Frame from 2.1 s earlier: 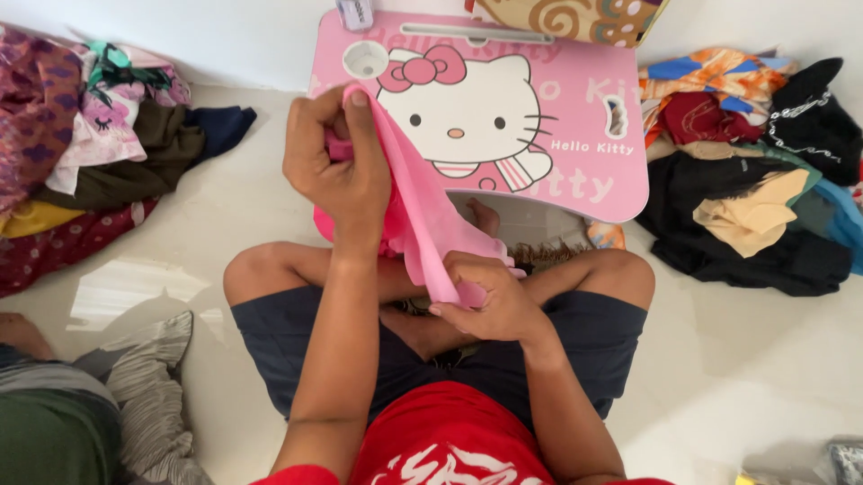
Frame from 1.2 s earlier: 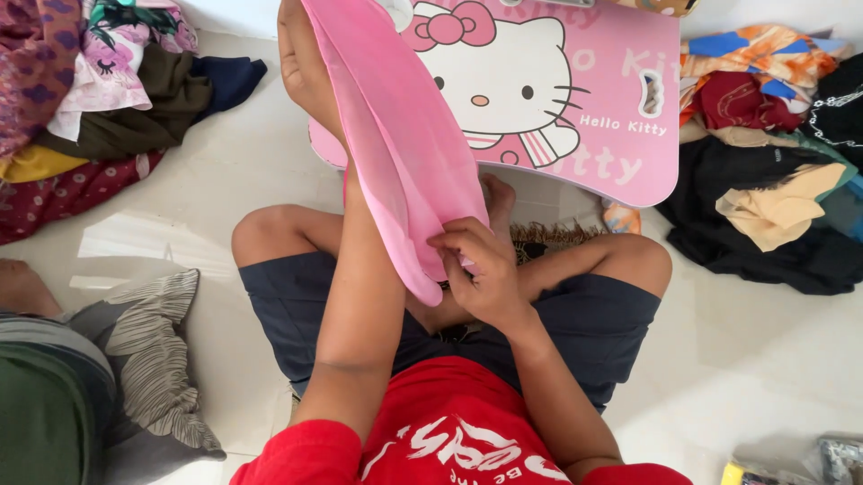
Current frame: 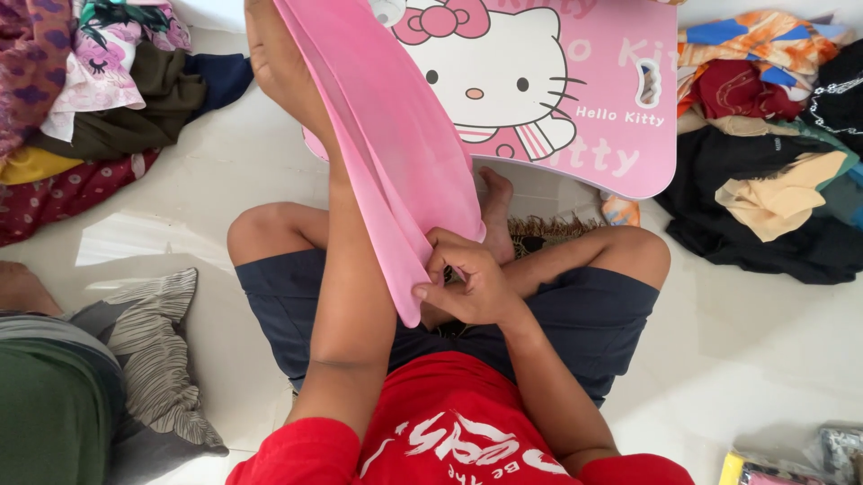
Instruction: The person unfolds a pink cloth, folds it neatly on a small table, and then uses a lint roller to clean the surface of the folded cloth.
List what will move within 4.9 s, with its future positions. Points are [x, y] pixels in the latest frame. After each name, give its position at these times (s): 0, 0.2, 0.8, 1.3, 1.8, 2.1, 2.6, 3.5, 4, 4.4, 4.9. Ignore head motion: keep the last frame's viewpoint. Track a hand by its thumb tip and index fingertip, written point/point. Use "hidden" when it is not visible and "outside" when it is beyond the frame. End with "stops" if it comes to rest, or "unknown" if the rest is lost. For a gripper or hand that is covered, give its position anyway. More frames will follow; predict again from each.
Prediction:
pink gradient cloth: [398, 155] [397, 155] [400, 167] [419, 236] [517, 158] [496, 161] [491, 151] [454, 132] [444, 150] [443, 153] [441, 158]
left hand: [271, 9]/[285, 17] outside/[278, 7] [196, 4]/outside [244, 212]/[224, 218] outside outside [390, 18]/outside [484, 174]/[456, 143] [490, 192]/[464, 168] stops
right hand: [413, 292]/[433, 288] [425, 282]/[441, 275] [529, 237]/[548, 237] [761, 256]/[820, 251] [727, 31]/[753, 19] [656, 64]/[667, 54] [655, 69]/[670, 56] [508, 157]/[527, 146] [495, 179]/[514, 166] [493, 186]/[514, 161] [502, 183]/[517, 169]

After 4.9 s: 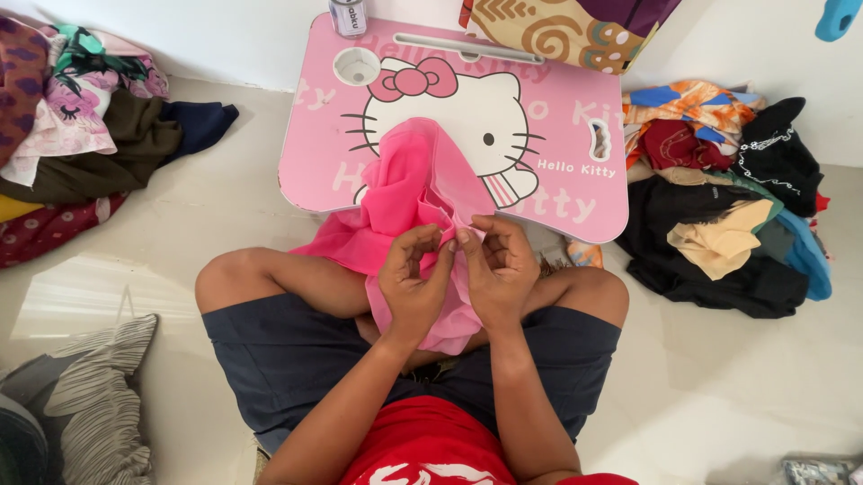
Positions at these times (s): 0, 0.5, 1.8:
pink gradient cloth: [411, 212] [411, 212] [423, 255]
left hand: [456, 244]/[434, 226] [460, 248]/[426, 223] [388, 145]/[388, 145]
right hand: [465, 234]/[477, 221] [465, 236]/[464, 231] [510, 335]/[526, 329]

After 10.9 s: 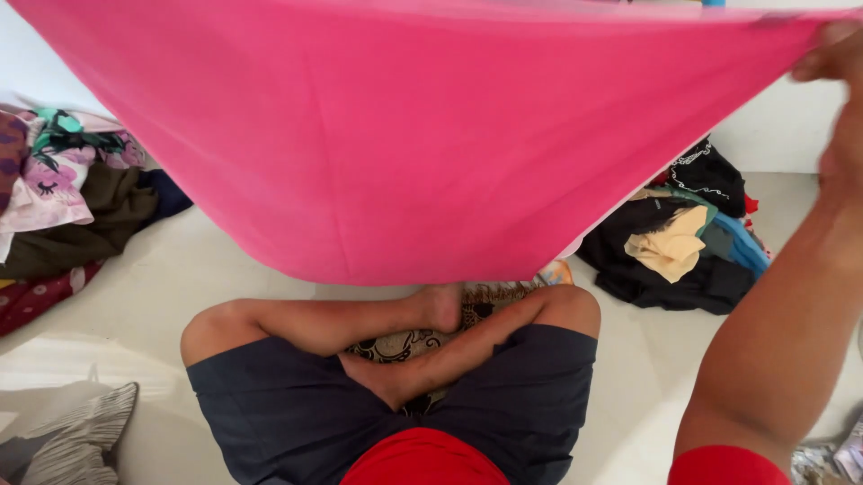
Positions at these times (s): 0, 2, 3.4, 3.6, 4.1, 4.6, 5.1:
pink gradient cloth: [418, 135] [386, 124] [398, 182] [398, 172] [393, 162] [394, 173] [395, 178]
right hand: [820, 54]/[806, 66] [619, 69]/[620, 68] [491, 135]/[501, 111] [491, 124]/[501, 97] [507, 187]/[518, 152] [509, 212]/[519, 181] [534, 199]/[527, 187]

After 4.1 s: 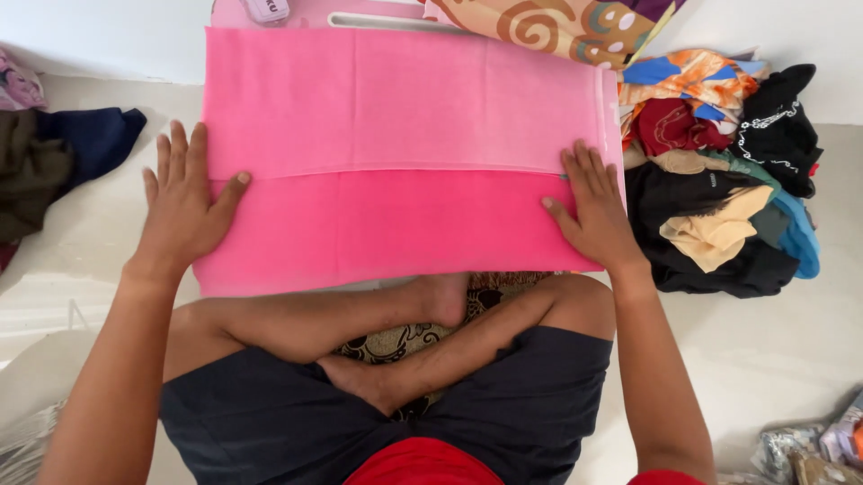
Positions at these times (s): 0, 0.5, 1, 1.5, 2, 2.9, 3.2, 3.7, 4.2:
left hand: [242, 173]/[197, 125] [243, 197]/[199, 153] [225, 195]/[220, 182] [322, 213]/[299, 148] [350, 178]/[363, 146] [224, 170]/[239, 146] [198, 141]/[216, 123] [193, 143]/[207, 119] [204, 128]/[213, 109]
right hand: [548, 196]/[566, 147] [546, 224]/[561, 180] [576, 202]/[569, 186] [599, 163]/[589, 152] [616, 136]/[606, 126] [594, 180]/[584, 164] [592, 173]/[583, 158] [611, 166]/[604, 144] [604, 152]/[592, 138]

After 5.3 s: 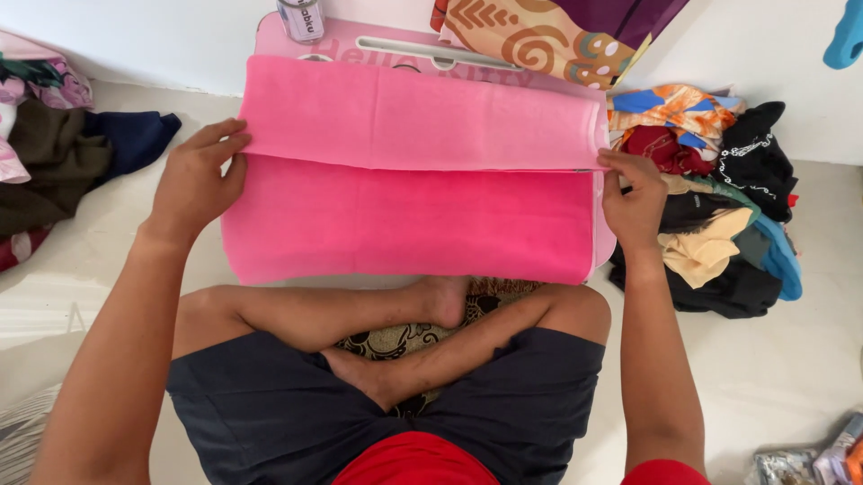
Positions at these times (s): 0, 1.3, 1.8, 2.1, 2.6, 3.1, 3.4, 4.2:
pink gradient cloth: [415, 172] [430, 178] [433, 181] [433, 186] [429, 188] [438, 198] [425, 181] [425, 181]
blue-handled lint roller: [847, 36] [847, 36] [847, 36] [847, 36] [847, 36] [847, 36] outside [650, 14]
left hand: [235, 158]/[248, 139] [327, 81]/[293, 48] [308, 93]/[268, 63] [294, 141]/[259, 111] [293, 142]/[255, 108] [302, 149]/[261, 122] [299, 154]/[255, 119] [281, 137]/[236, 106]
right hand: [609, 176]/[599, 161] [535, 122]/[561, 90] [574, 124]/[598, 99] [571, 166]/[598, 136] [573, 176]/[600, 147] [603, 175]/[623, 150] [853, 93]/outside [651, 68]/[674, 39]

